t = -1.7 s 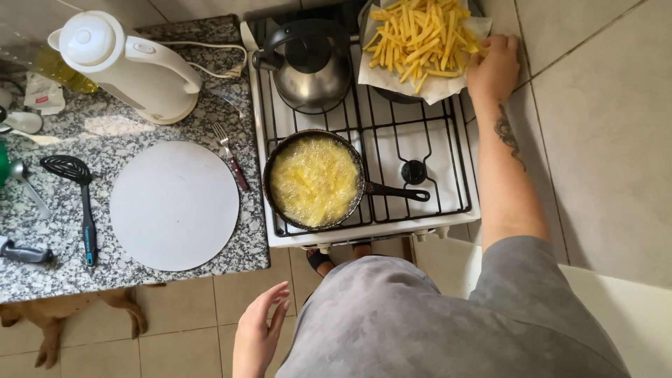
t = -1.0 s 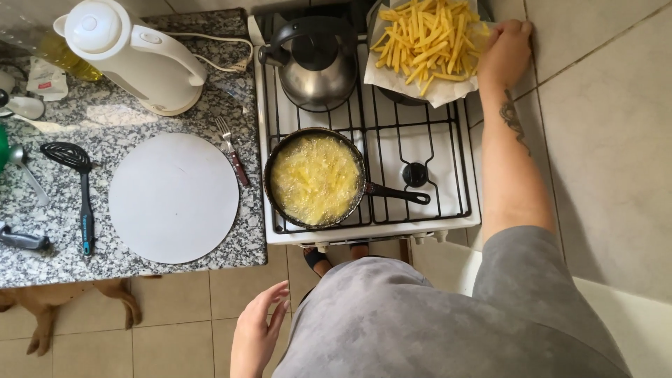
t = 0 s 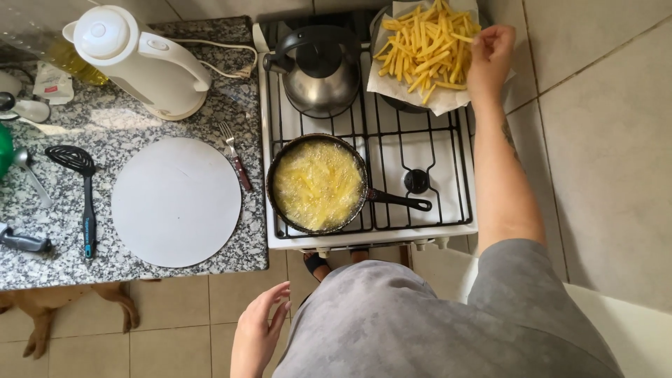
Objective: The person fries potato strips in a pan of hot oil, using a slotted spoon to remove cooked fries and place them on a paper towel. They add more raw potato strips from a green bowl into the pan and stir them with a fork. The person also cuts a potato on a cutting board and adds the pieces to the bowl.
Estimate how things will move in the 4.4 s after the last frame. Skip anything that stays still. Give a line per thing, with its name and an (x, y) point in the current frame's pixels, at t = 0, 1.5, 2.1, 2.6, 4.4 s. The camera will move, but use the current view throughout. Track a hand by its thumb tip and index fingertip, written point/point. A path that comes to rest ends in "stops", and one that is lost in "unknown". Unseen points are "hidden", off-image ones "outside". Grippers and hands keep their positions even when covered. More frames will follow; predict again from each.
french fry: hidden hidden hidden (448, 33) outside
right hand: (482, 40)/(486, 34) (338, 273)/(329, 263) (460, 54)/(465, 35) (445, 35)/(444, 27) (540, 333)/(539, 356)

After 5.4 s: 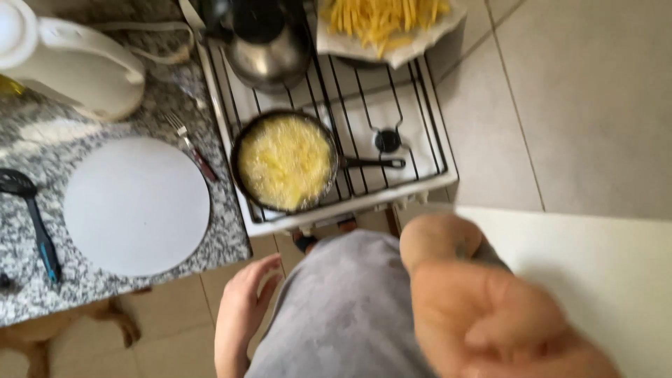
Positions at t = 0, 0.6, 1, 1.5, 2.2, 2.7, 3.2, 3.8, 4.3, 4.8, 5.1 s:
left hand: (279, 281)/(279, 262) (270, 296)/(267, 276) (277, 289)/(272, 272) (278, 285)/(276, 266) (275, 292)/(271, 273) (272, 298)/(269, 279) (269, 301)/(267, 283) (272, 295)/(270, 277) stops
right hand: (406, 168)/(415, 174) (381, 4)/outside outside outside (386, 28)/outside outside outside (361, 13)/outside (361, 26)/(347, 0) (381, 29)/(374, 6) (383, 1)/outside

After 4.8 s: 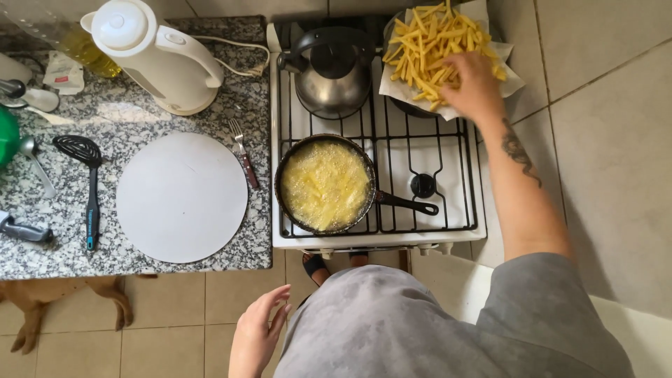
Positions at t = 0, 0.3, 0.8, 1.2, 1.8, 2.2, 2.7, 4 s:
right hand: (445, 87)/(444, 66) (451, 63)/(458, 43) (462, 42)/(462, 23) (476, 60)/(481, 42) (415, 82)/(413, 70) (506, 75)/(504, 90) (507, 88)/(512, 77) (504, 75)/(506, 79)

